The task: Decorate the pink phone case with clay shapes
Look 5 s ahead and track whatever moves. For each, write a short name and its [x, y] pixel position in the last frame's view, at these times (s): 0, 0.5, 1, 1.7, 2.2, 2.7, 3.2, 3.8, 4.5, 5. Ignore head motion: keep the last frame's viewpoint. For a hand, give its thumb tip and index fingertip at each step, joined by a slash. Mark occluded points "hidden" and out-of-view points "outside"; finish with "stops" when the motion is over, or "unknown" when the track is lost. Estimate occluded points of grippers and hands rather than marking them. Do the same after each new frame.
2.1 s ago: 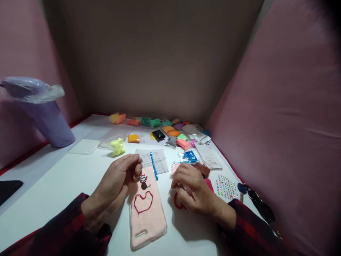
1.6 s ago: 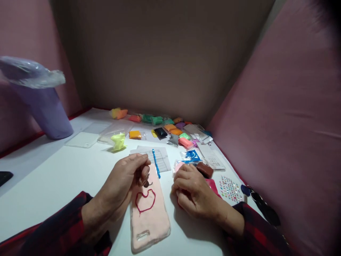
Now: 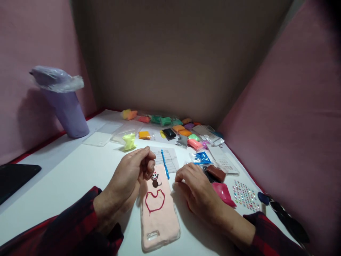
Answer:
left hand: [151, 148]/[153, 158] [153, 147]/[155, 160] [158, 139]/[158, 154] [151, 153]/[153, 169] [153, 160]/[156, 176] [166, 173]/[172, 179] [177, 188]/[183, 192] [174, 177]/[173, 188] [174, 175]/[182, 180] [159, 152]/[158, 159]
right hand: [181, 179]/[179, 188] [185, 182]/[181, 188] [187, 180]/[183, 185] [187, 184]/[181, 184] [188, 184]/[181, 178] [187, 184]/[182, 173] [182, 185]/[182, 174] [194, 178]/[189, 178] [193, 173]/[194, 184] [181, 168]/[178, 172]

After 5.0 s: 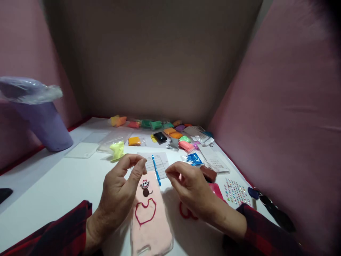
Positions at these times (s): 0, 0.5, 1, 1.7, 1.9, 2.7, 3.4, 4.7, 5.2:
thin light blue sculpting tool: [156, 170] [155, 176] [177, 159] [185, 168] [170, 173] [167, 169] stops
dark blue plastic clay knife: hidden hidden hidden hidden hidden [189, 165] [200, 159] [193, 181] [187, 221]
left hand: [145, 161]/[145, 168] [137, 162]/[139, 164] [138, 161]/[141, 166] [122, 150]/[130, 164] [126, 152]/[131, 166] [134, 158]/[135, 171] [139, 160]/[139, 175] [143, 163]/[144, 178] [144, 164]/[145, 179]
right hand: [171, 174]/[168, 178] [158, 163]/[154, 162] [177, 150]/[173, 150] [186, 154]/[182, 154] [175, 159]/[171, 160] [197, 164]/[190, 167] [190, 164]/[190, 167] [189, 185]/[184, 194] [186, 212]/[174, 209]

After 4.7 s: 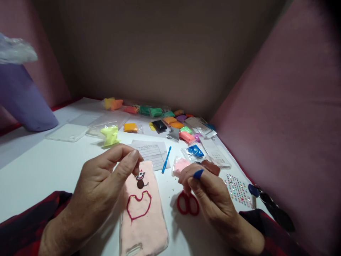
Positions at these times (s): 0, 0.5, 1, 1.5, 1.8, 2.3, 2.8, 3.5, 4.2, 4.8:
dark blue plastic clay knife: [196, 176] [184, 217] [181, 225] [182, 232] [184, 233] [188, 225] [201, 244] [197, 244] [195, 244] [225, 238]
right hand: [192, 180]/[185, 190] [184, 208]/[170, 204] [183, 209]/[169, 200] [181, 211]/[168, 205] [181, 212]/[169, 207] [186, 209]/[178, 213] [188, 218]/[195, 234] [188, 216]/[178, 217] [184, 218]/[177, 219] [203, 212]/[192, 206]

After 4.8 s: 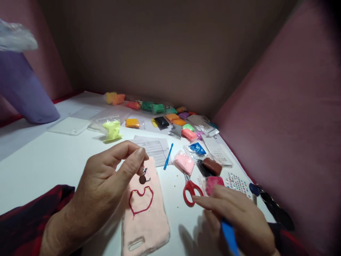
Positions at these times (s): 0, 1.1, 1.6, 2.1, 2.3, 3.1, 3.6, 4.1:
dark blue plastic clay knife: [229, 235] [204, 199] [203, 199] [209, 196] [209, 187] [163, 168] stops
left hand: [145, 151]/[143, 172] [145, 151]/[144, 172] [145, 151]/[144, 172] [144, 151]/[143, 172] [142, 148]/[142, 170] [134, 140]/[138, 158] stops
right hand: [206, 209]/[195, 203] [194, 201]/[191, 208] [193, 201]/[190, 209] [200, 195]/[193, 202] [198, 185]/[190, 196] [154, 167]/[149, 175] [153, 169]/[148, 178] [152, 169]/[147, 177]

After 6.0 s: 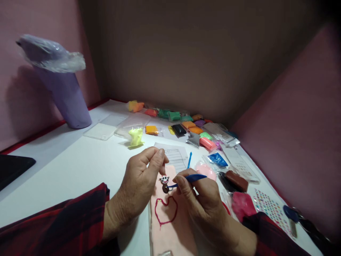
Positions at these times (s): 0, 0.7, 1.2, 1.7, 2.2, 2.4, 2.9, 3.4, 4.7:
left hand: [164, 149]/[166, 166] [165, 150]/[167, 166] [165, 151]/[166, 167] [165, 150]/[166, 168] [159, 179]/[166, 189] [162, 187]/[162, 198] [166, 192]/[160, 200] [164, 193]/[159, 204] [160, 178]/[156, 191]

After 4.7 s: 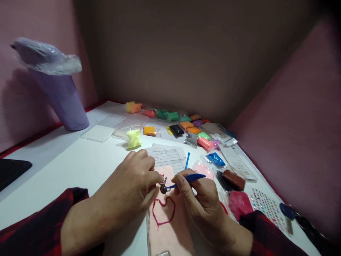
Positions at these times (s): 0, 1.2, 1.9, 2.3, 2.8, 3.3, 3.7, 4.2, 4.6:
dark blue plastic clay knife: [188, 179] [185, 178] [185, 179] [185, 179] [185, 178] [186, 178] [186, 179] [185, 179] [198, 183]
left hand: [157, 179]/[153, 192] [159, 193]/[154, 203] [156, 188]/[152, 198] [160, 192]/[155, 202] [160, 191]/[156, 201] [158, 187]/[154, 199] [158, 185]/[154, 197] [158, 185]/[154, 196] [152, 170]/[161, 171]
right hand: [178, 178]/[172, 188] [177, 178]/[171, 186] [176, 178]/[171, 187] [176, 177]/[170, 187] [176, 177]/[171, 186] [177, 177]/[171, 187] [177, 177]/[171, 187] [177, 178]/[172, 187] [187, 183]/[181, 178]

